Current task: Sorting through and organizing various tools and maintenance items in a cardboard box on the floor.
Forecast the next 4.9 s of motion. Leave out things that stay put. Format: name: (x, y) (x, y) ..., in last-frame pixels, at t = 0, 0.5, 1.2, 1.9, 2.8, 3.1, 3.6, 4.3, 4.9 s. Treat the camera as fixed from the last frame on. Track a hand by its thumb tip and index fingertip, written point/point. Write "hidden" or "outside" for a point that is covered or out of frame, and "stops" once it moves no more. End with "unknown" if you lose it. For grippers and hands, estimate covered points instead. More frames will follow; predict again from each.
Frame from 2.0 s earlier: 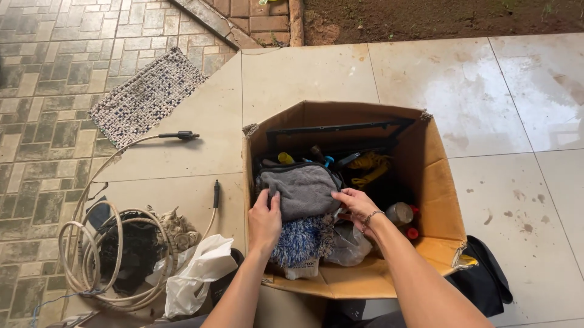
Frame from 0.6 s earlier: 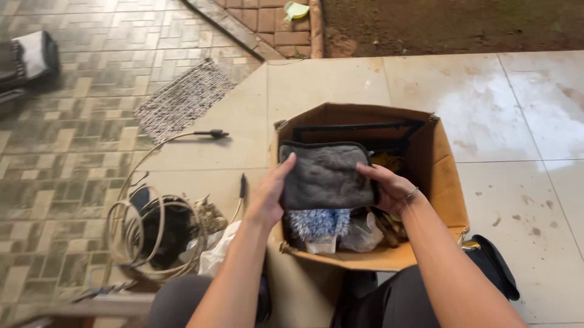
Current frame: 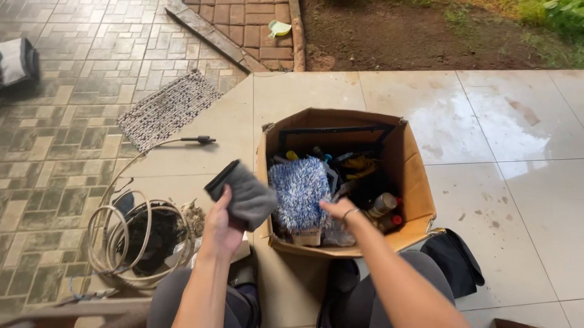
folded gray microfiber cloth: (243, 195) (252, 170) (412, 152) outside outside outside hidden hidden hidden
blue and white fluffy wash mitt: (299, 196) (307, 179) (418, 181) outside outside outside hidden hidden hidden
blue pump spray bottle: hidden hidden (304, 200) (304, 200) (304, 200) (304, 200) (304, 200) (305, 199) (230, 125)
left hand: (227, 184)/(240, 179) (235, 170)/(241, 164) (414, 197)/(413, 183) outside outside (545, 219)/(549, 211) (285, 196)/(290, 190) (297, 184)/(302, 181) (218, 184)/(218, 175)
right hand: (319, 202)/(330, 210) (313, 187)/(313, 189) (412, 185)/(395, 180) outside outside outside (344, 187)/(345, 183) (313, 170)/(330, 168) (242, 119)/(252, 79)

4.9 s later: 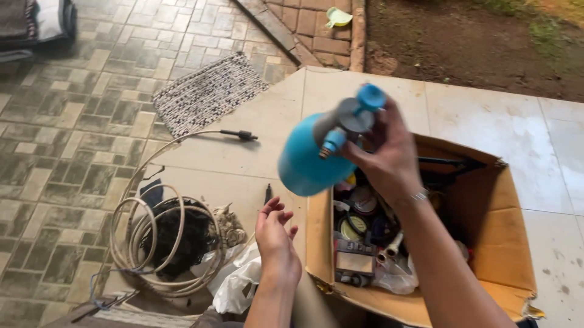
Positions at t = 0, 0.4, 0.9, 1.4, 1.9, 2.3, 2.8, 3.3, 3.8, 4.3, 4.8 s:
blue pump spray bottle: (321, 150) (281, 157) stops
coiled beige hose: (167, 242) (167, 242) (167, 242) (167, 242) (183, 234) (179, 237) (172, 229) (186, 240) (162, 163) (215, 115) (254, 133)
left hand: (280, 212)/(279, 197) (266, 206)/(265, 195) (276, 200)/(274, 190) (162, 193)/(131, 200) (217, 276)/(193, 261) (214, 285)/(195, 259) (195, 262)/(183, 242) (219, 290)/(206, 290) (159, 177)/(145, 186) (233, 84)/(225, 90) (222, 71)/(234, 88)
right hand: (338, 144)/(363, 94) (282, 157)/(287, 134) (292, 176)/(299, 155) (322, 271)/(309, 263) (325, 290)/(312, 277) (324, 281)/(312, 270) (321, 264)/(309, 255) (320, 259)/(305, 257) (301, 155)/(293, 136) (275, 150)/(277, 129) (255, 127)/(262, 141)

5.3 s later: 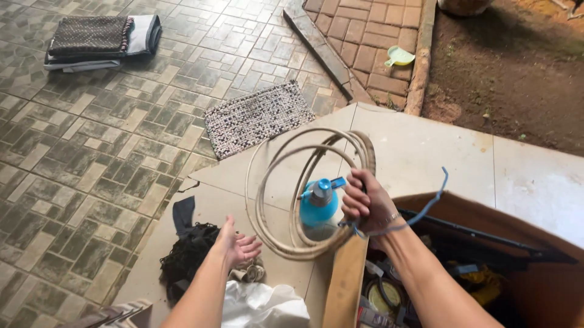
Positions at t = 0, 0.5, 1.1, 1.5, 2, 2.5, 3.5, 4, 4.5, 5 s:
blue pump spray bottle: (319, 203) (319, 203) (322, 199) (331, 186) (428, 132) outside outside outside outside outside
coiled beige hose: (310, 193) (304, 192) (310, 198) (319, 181) (417, 130) outside outside outside outside outside
left hand: (230, 214)/(245, 235) (228, 178)/(253, 202) (282, 202)/(280, 213) (286, 196)/(286, 199) (368, 115)/(366, 119) outside outside outside outside outside
right hand: (355, 167)/(362, 184) (341, 166)/(354, 179) (341, 181)/(350, 181) (347, 170)/(348, 166) (464, 122)/(463, 125) outside outside outside outside outside

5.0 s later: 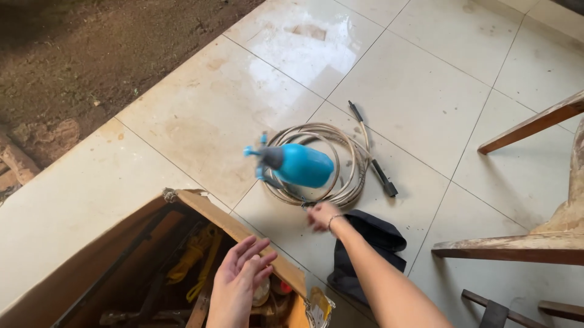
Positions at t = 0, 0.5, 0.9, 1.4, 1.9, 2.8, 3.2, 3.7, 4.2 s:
blue pump spray bottle: (299, 165) (247, 172) (242, 169) (231, 174) (247, 183) (318, 169) (315, 181) stops
open cardboard box of tools: (173, 272) (173, 272) (173, 272) (173, 272) (173, 272) (164, 319) outside outside outside
left hand: (256, 254)/(255, 236) (259, 252)/(259, 229) (263, 241)/(262, 220) (221, 211)/(227, 200) (224, 198)/(224, 193) (212, 193)/(216, 182) outside outside outside
right hand: (309, 208)/(310, 213) (263, 200)/(267, 157) (291, 171)/(295, 147) (213, 183)/(229, 165) (240, 184)/(272, 164) (293, 185)/(297, 176) (249, 265)/(255, 245) (214, 271)/(222, 253) outside/(205, 293)

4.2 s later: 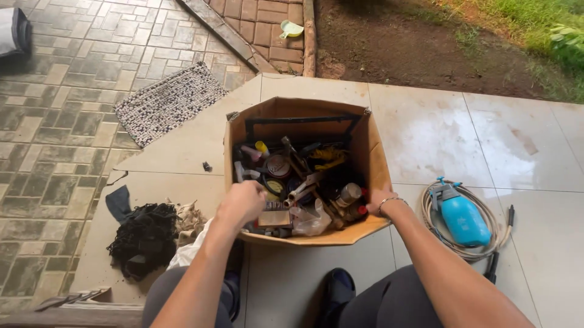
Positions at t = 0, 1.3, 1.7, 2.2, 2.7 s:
open cardboard box of tools: (306, 171) (307, 184) (314, 180) stops
metal try square with red handle: (315, 179) (315, 179) (315, 179) (335, 180) (352, 150)
left hand: (264, 194)/(260, 191) (248, 232)/(248, 229) (282, 213)/(271, 212) (284, 205)/(280, 204) (287, 197)/(287, 192)
right hand: (364, 209)/(376, 199) (310, 251)/(314, 240) (316, 180)/(311, 169) (337, 177)/(338, 174) (363, 136)/(362, 132)

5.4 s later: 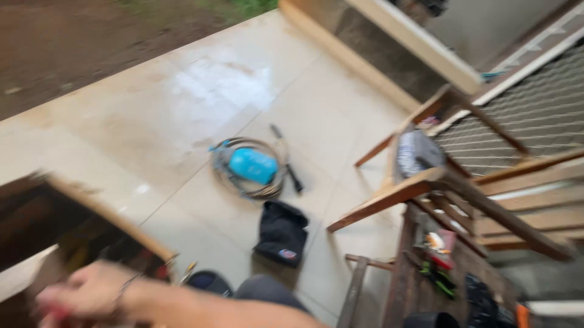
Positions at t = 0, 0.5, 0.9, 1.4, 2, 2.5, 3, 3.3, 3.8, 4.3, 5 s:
metal try square with red handle: (32, 272) (29, 278) (36, 233) (169, 210) outside outside outside outside (132, 239) (208, 187) (202, 182)
white plastic bag: outside outside outside outside outside outside outside hidden outside outside (147, 166)
right hand: (51, 293)/(67, 305) (62, 271)/(60, 283) (95, 240)/(87, 245) (203, 252)/(194, 225) outside outside outside outside (158, 276)/(149, 261) (213, 227)/(209, 213) (205, 225)/(209, 211)

